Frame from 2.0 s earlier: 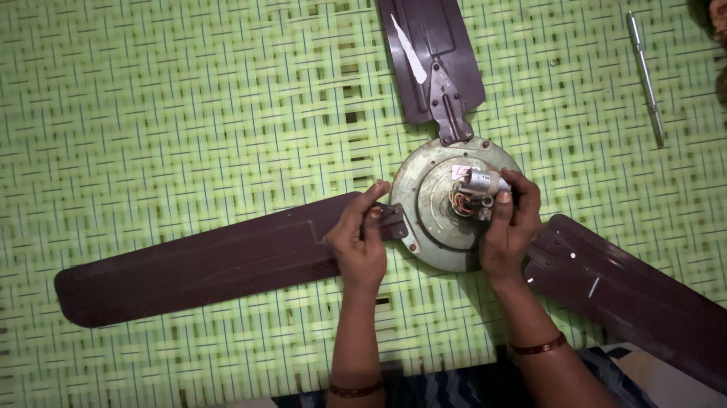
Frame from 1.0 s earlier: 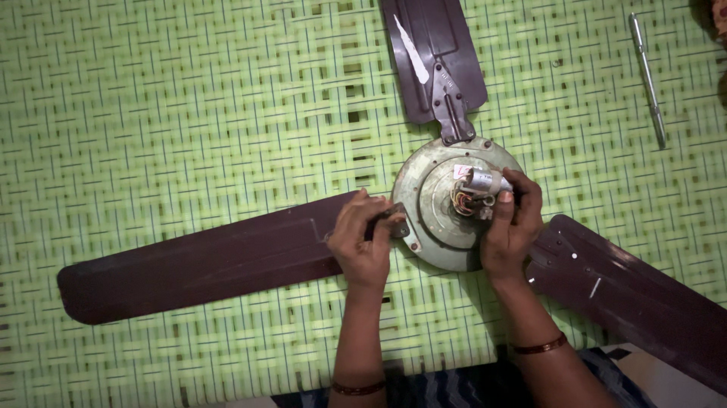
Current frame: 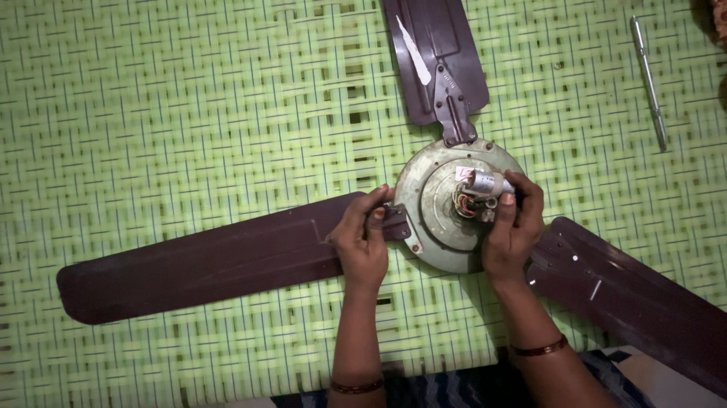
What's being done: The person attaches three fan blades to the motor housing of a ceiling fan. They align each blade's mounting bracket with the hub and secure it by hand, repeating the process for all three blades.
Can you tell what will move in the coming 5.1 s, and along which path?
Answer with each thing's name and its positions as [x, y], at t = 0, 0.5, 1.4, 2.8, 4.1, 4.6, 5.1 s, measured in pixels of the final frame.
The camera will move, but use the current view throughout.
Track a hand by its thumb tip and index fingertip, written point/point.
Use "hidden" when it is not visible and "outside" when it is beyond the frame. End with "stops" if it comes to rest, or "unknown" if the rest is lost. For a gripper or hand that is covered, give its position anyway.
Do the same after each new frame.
small black screwdriver: [384, 209] [385, 215] [389, 220] [378, 209] [375, 217] [374, 214] [368, 211]
left hand: [383, 204]/[386, 186] [381, 211]/[392, 199] [387, 216]/[396, 201] [387, 209]/[378, 192] [393, 212]/[387, 205] [386, 207]/[380, 200] [376, 208]/[367, 199]

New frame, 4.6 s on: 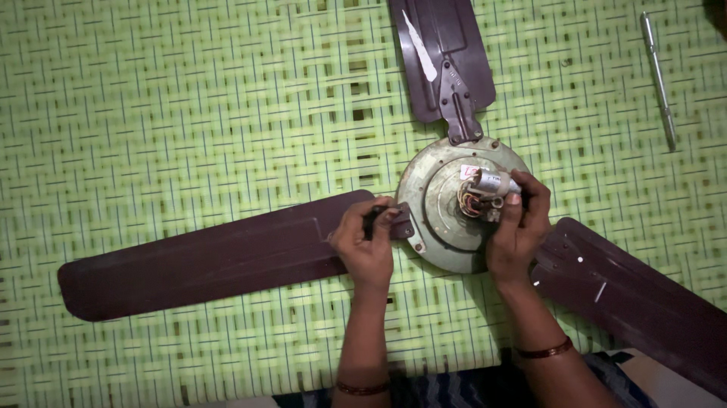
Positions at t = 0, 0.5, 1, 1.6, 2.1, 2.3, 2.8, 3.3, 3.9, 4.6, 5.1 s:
left hand: [391, 206]/[384, 199] [380, 206]/[372, 197] [385, 209]/[376, 201] [397, 208]/[390, 195] [382, 207]/[388, 189] [389, 207]/[394, 192] [390, 207]/[397, 189] [389, 213]/[397, 199] [393, 214]/[398, 203] [399, 215]/[386, 220] [377, 210]/[376, 176]

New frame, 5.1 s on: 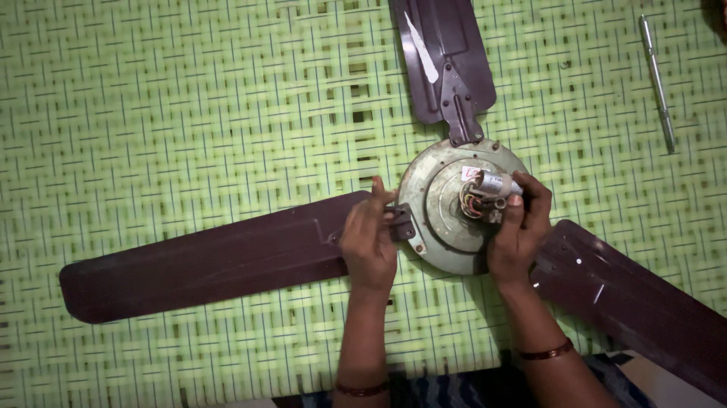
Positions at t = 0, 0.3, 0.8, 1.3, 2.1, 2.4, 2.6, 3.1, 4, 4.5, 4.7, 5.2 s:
small black screwdriver: [387, 210] [381, 208] [377, 208] [380, 208] [389, 228] [378, 221] [380, 213] [383, 207] [382, 208] [376, 206] [373, 207] [367, 204]
left hand: [379, 212]/[380, 178] [377, 206]/[370, 178] [379, 207]/[375, 192] [381, 207]/[380, 192] [411, 217]/[405, 212] [400, 213]/[385, 214] [395, 210]/[386, 194] [382, 207]/[375, 182] [385, 209]/[376, 185] [381, 209]/[370, 186] [378, 208]/[365, 186] [370, 204]/[358, 185]

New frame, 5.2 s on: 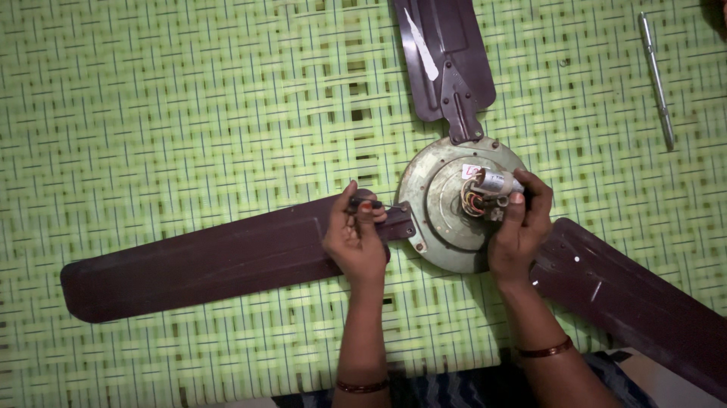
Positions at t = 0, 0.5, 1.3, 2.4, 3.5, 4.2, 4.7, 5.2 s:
small black screwdriver: [366, 203] [368, 203] [379, 207] [387, 212] [386, 216] [382, 207] [389, 216] [385, 220]
left hand: [368, 203]/[356, 183] [371, 203]/[359, 182] [383, 206]/[375, 183] [395, 210]/[397, 195] [401, 211]/[391, 209] [378, 206]/[381, 192] [391, 211]/[396, 201] [403, 211]/[389, 208]

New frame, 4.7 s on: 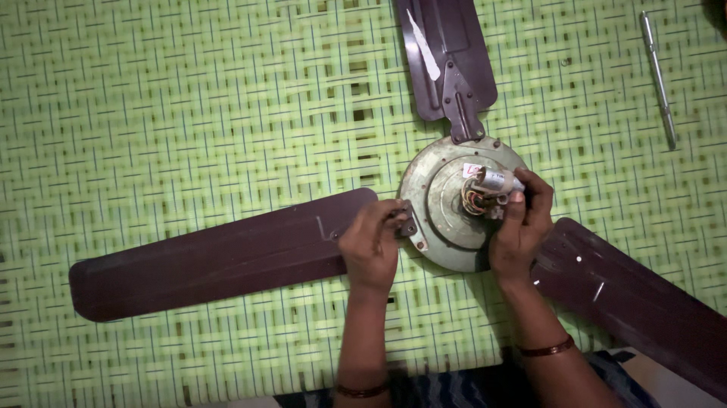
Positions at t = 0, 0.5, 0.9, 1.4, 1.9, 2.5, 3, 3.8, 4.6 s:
left hand: [393, 210]/[398, 200] [405, 210]/[391, 207] [391, 208]/[388, 187] [386, 206]/[382, 180] [385, 206]/[385, 180] [389, 206]/[389, 180] [397, 208]/[396, 185] [411, 214]/[399, 214] [390, 218]/[399, 203]
right hand: [519, 194]/[521, 172] [519, 193]/[521, 173] [518, 193]/[520, 173] [519, 192]/[520, 172] [519, 193]/[519, 171] [518, 194]/[518, 171] [471, 221]/[514, 165] [465, 207]/[509, 164] [465, 206]/[509, 164]

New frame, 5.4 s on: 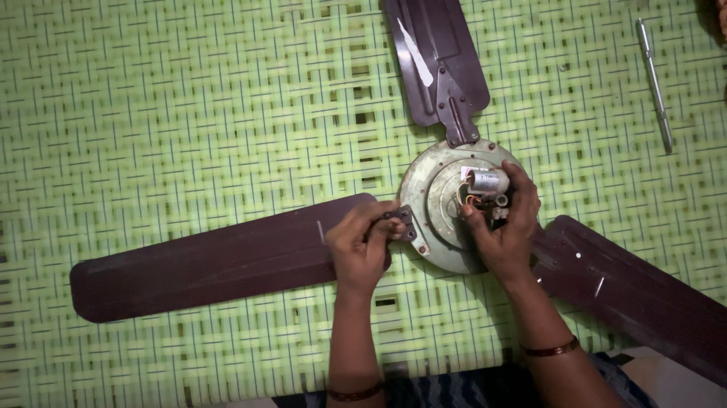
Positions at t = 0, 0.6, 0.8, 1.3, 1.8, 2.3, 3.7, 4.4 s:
left hand: [390, 215]/[396, 200] [380, 213]/[378, 193] [381, 212]/[378, 192] [382, 211]/[377, 198] [386, 210]/[374, 184] [392, 208]/[391, 183] [397, 212]/[399, 194] [384, 208]/[385, 185]

